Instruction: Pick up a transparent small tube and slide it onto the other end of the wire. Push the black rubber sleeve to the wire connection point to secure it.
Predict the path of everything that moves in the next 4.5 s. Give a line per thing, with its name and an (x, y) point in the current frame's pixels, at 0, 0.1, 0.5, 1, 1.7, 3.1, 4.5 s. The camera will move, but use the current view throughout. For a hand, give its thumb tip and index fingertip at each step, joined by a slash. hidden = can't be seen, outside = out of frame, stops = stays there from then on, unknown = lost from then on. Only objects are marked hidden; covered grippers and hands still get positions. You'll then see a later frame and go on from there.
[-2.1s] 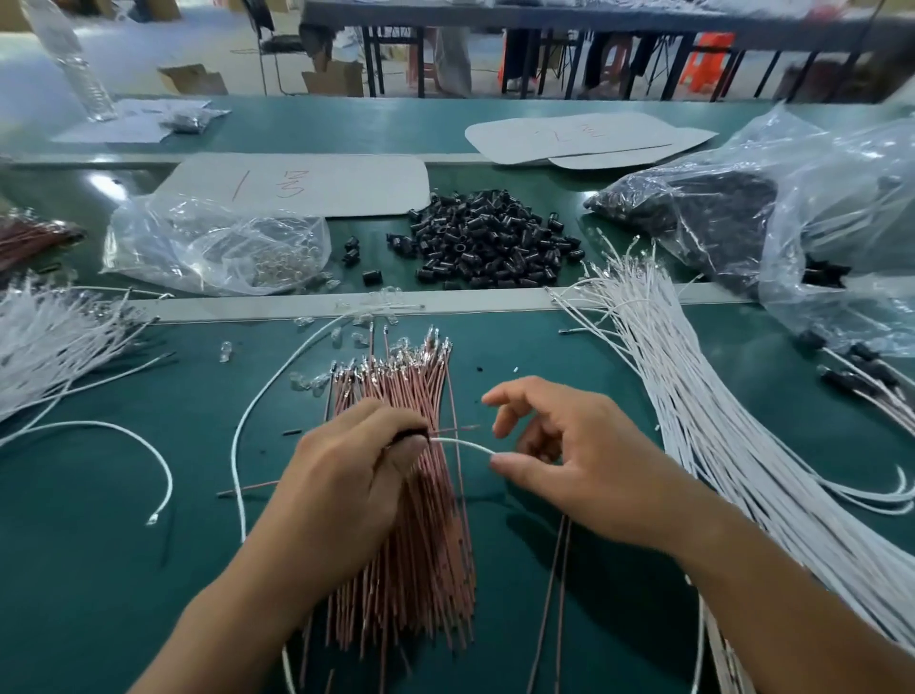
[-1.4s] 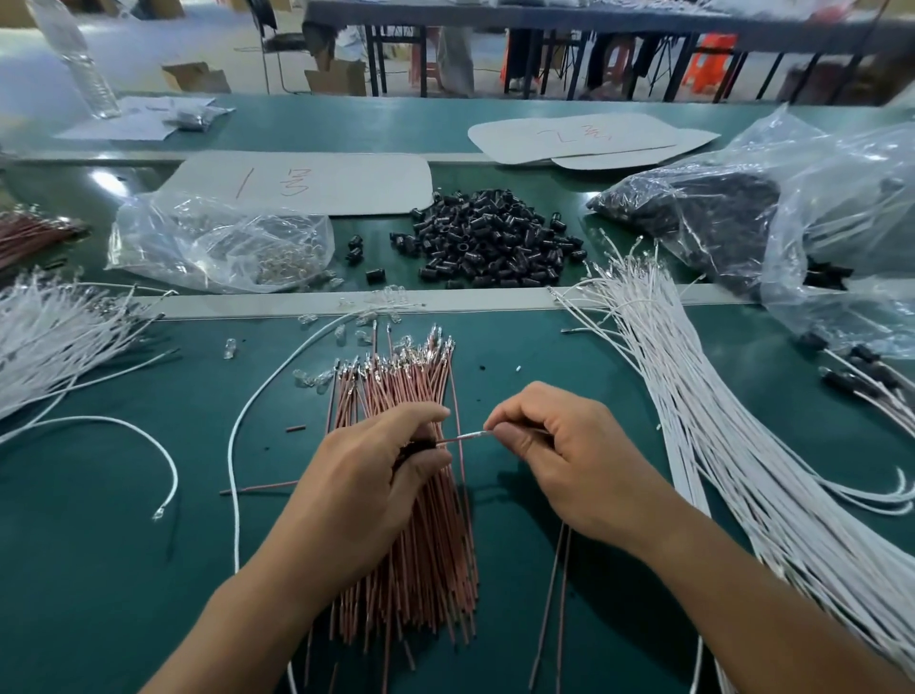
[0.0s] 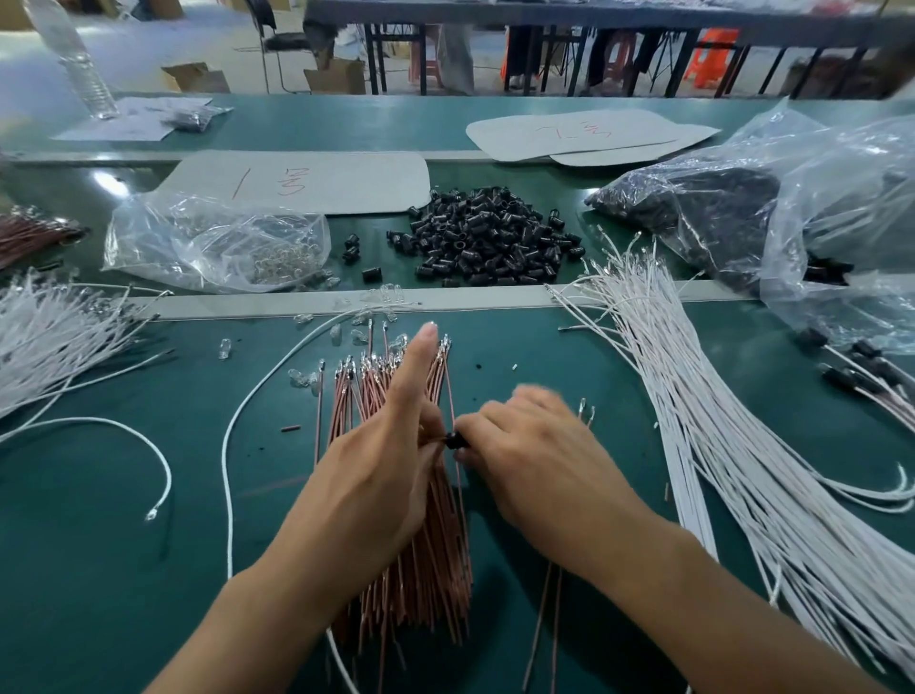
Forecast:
black rubber sleeve: (455, 441) (455, 441) (476, 423) (414, 441) (396, 445) (391, 427) (394, 443)
white wire: (336, 652) (332, 646) (408, 426) (252, 544) hidden hidden hidden
reddish-brown wire: (286, 484) (288, 470) (401, 422) (273, 477) (259, 490) (249, 501) (262, 496)
small transparent tube: hidden hidden hidden hidden hidden (513, 370) (439, 423)
left hand: (440, 451)/(431, 323) (436, 449)/(424, 321) (365, 442)/(399, 377) (434, 434)/(442, 427) (437, 427)/(450, 433) (418, 417)/(424, 430) (427, 424)/(438, 417)
right hand: (458, 449)/(463, 438) (457, 444)/(466, 444) (478, 422)/(478, 420) (455, 435)/(452, 424) (440, 437)/(446, 403) (513, 373)/(500, 368) (447, 427)/(441, 411)

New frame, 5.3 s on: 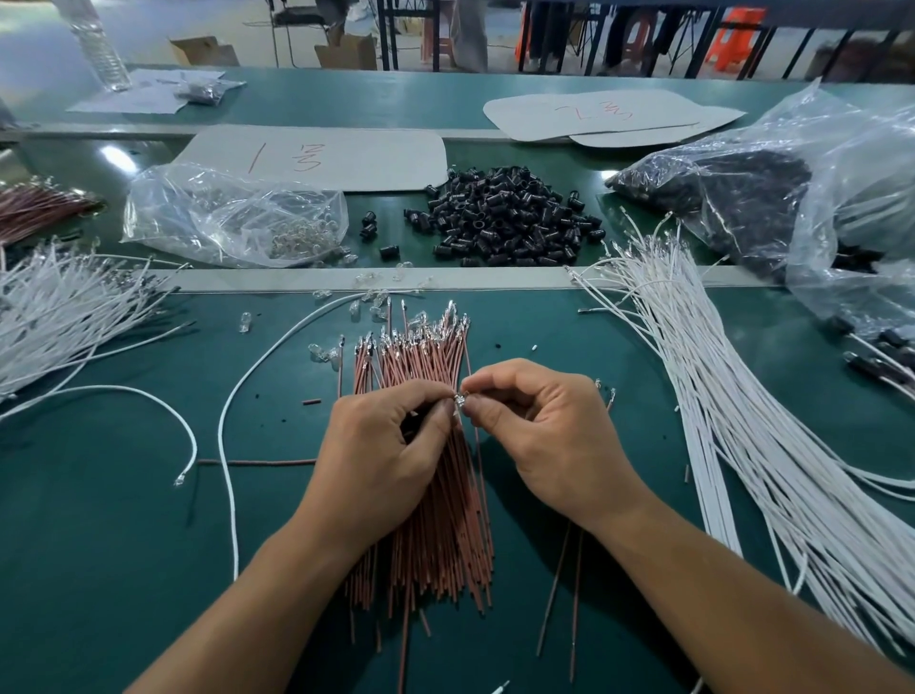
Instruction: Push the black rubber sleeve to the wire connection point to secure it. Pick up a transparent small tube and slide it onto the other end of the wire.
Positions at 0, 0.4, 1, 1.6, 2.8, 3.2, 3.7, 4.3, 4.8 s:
black rubber sleeve: (415, 421) (419, 425) hidden hidden (449, 419) (446, 424) (452, 417) (462, 428) (458, 425)
white wire: hidden hidden hidden (331, 607) (391, 553) (363, 580) (382, 557) (386, 561) (396, 565)
reddish-brown wire: (293, 462) (295, 459) (290, 488) (276, 496) hidden hidden hidden (330, 629) (359, 612)
small transparent tube: (460, 401) (463, 403) (470, 370) (470, 374) (452, 368) (449, 371) (451, 370) (446, 375) (446, 376)
left hand: (448, 401)/(462, 395) (451, 405)/(467, 393) (451, 391)/(467, 379) (460, 391)/(476, 371) (456, 381)/(465, 377) (455, 383)/(460, 381) (454, 388)/(459, 383) (453, 391)/(464, 391) (453, 396)/(461, 398)
right hand: (469, 404)/(462, 387) (467, 404)/(461, 388) (467, 390)/(463, 384) (461, 391)/(458, 396) (451, 398)/(457, 398) (451, 401)/(455, 406) (459, 394)/(457, 403) (450, 398)/(463, 403) (459, 401)/(458, 410)

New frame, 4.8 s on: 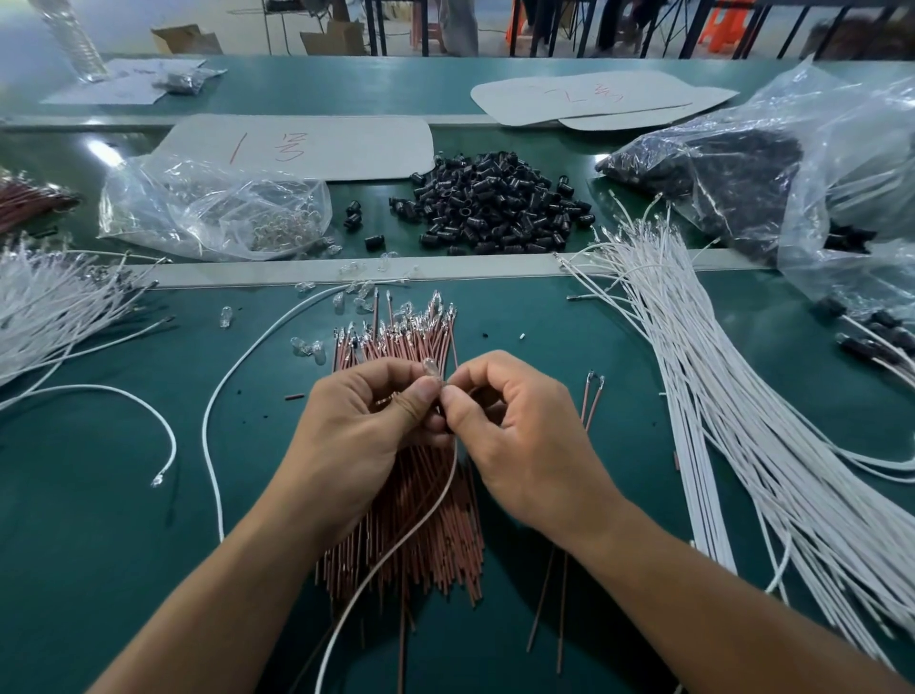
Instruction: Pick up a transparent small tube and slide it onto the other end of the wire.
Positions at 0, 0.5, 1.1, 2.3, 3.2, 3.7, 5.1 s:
white wire: (382, 560) (409, 573) (428, 577) (428, 583) (432, 593) (429, 597) (390, 610)
reddish-brown wire: (343, 608) (366, 601) hidden hidden hidden hidden hidden
small transparent tube: (430, 366) (430, 368) (433, 366) (438, 368) (446, 370) (448, 370) (492, 382)
left hand: (437, 386)/(446, 389) (439, 384)/(451, 390) (442, 384)/(452, 378) (441, 387)/(450, 382) (448, 387)/(455, 389) (449, 389)/(458, 387) (457, 432)/(453, 380)
right hand: (444, 391)/(443, 401) (446, 394)/(445, 405) (448, 386)/(442, 383) (449, 383)/(442, 393) (453, 386)/(442, 395) (454, 384)/(445, 395) (482, 393)/(469, 390)

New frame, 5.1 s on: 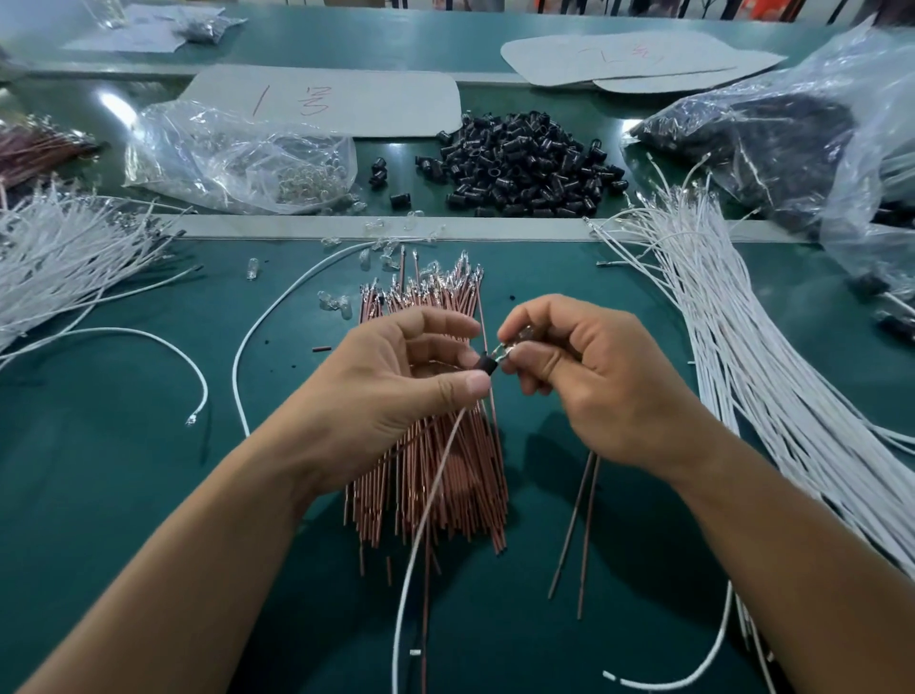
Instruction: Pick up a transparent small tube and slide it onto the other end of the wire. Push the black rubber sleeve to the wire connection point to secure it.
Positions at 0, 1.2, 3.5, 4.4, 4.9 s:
black rubber sleeve: (486, 365) (485, 343) outside outside hidden
white wire: (413, 551) (338, 616) outside hidden hidden
white wire: hidden hidden hidden (719, 314) (573, 293)
left hand: (484, 385)/(480, 336) (469, 343)/(491, 347) (487, 369)/(494, 402) (479, 350)/(490, 378) (477, 363)/(505, 384)
right hand: (508, 351)/(497, 345) (500, 351)/(481, 305) outside (710, 298)/(701, 298) (685, 183)/(700, 149)

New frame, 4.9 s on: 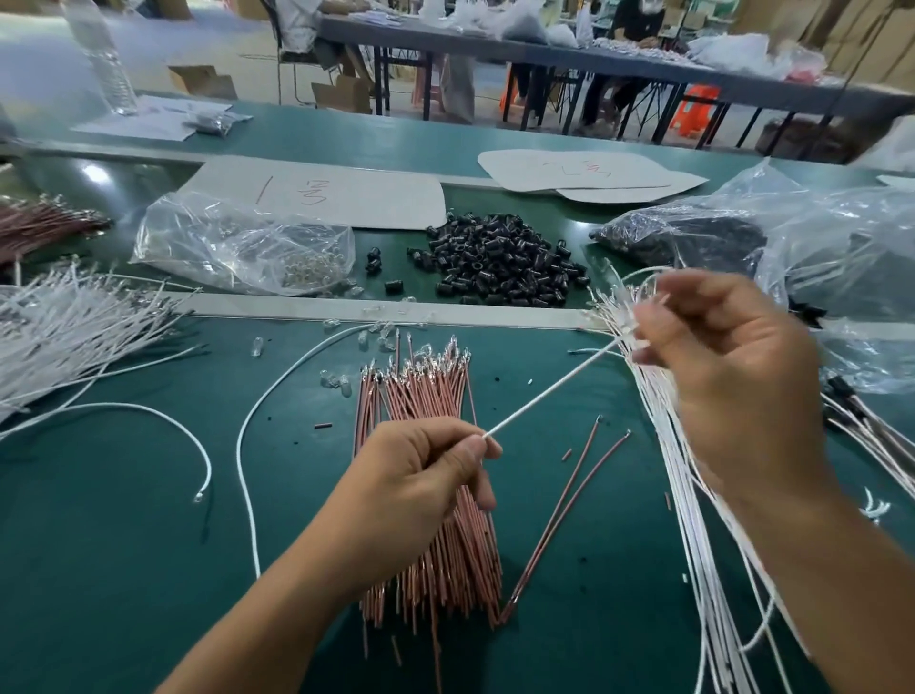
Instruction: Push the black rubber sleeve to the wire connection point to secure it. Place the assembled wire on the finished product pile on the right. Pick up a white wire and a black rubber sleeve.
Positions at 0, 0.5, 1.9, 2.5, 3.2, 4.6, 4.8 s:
white wire: (558, 384) (578, 353) (648, 433) (677, 437) (651, 446) (435, 365) (441, 374)
black rubber sleeve: hidden hidden (466, 416) (454, 415) (483, 453) (397, 396) (403, 397)
reddish-brown wire: (560, 504) (560, 504) (560, 504) (560, 504) (560, 504) (560, 504) (599, 437)
left hand: (476, 441)/(501, 460) (428, 417)/(468, 413) (484, 441)/(473, 401) (453, 431)/(455, 416) (485, 465)/(490, 448) (415, 405)/(424, 384) (410, 404)/(423, 385)
right hand: (640, 302)/(649, 280) (766, 241)/(754, 229) (454, 428)/(455, 400) (517, 427)/(509, 426) (501, 457)/(487, 403) (516, 549)/(506, 524) (512, 560)/(520, 563)

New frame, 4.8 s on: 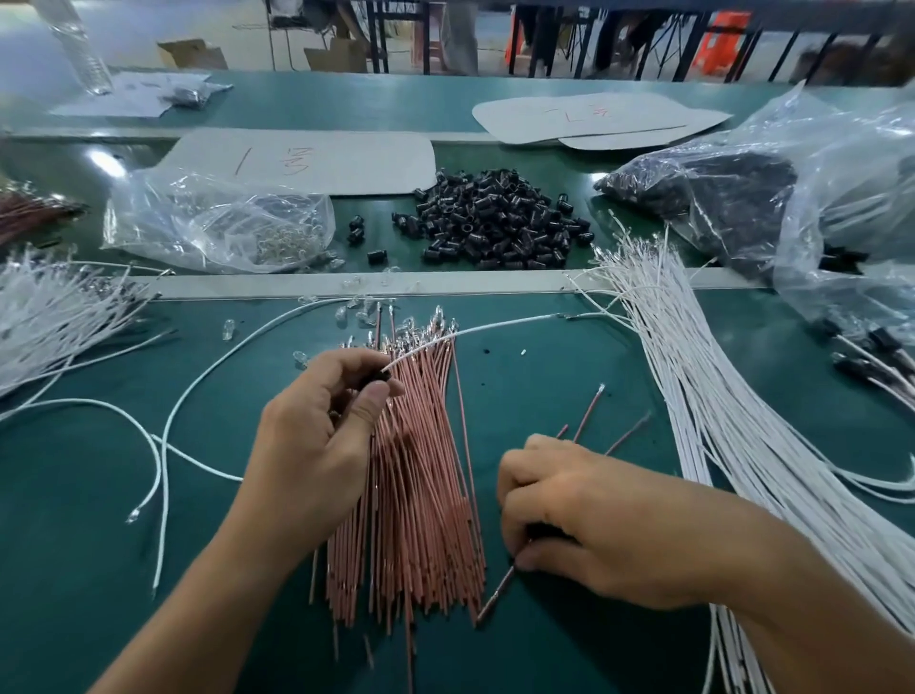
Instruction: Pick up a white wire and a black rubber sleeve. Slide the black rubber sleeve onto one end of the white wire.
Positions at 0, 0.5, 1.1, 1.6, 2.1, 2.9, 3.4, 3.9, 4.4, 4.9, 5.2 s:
white wire: (415, 351) (468, 412) (470, 429) (308, 440) (269, 456) (390, 413) (196, 508) (195, 519) (164, 524) (151, 528) (145, 537)
black rubber sleeve: (373, 378) (423, 415) (433, 427) (456, 449) (464, 428) (526, 393) (416, 403) (452, 428) (436, 436) (418, 434) (418, 427)
reddish-brown wire: (583, 421) (505, 383) (491, 424) (482, 446) (528, 440) (430, 396) (255, 490) (267, 495) (258, 497) (235, 499) (234, 505)
left hand: (382, 385)/(395, 363) (437, 427)/(441, 408) (441, 436)/(437, 417) (468, 452)/(459, 441) (446, 426)/(450, 406) (324, 381)/(341, 373) (420, 416)/(430, 400) (451, 441)/(462, 420) (455, 433)/(466, 424) (437, 426)/(459, 418) (439, 416)/(457, 409)
right hand: (499, 553)/(509, 556) (532, 380)/(523, 377) (508, 423)/(507, 434) (477, 435)/(481, 448) (485, 426)/(463, 415) (526, 394)/(518, 386) (537, 398)/(528, 395) (490, 430)/(481, 401) (486, 392)/(479, 363) (286, 353)/(268, 350) (297, 324)/(280, 335)

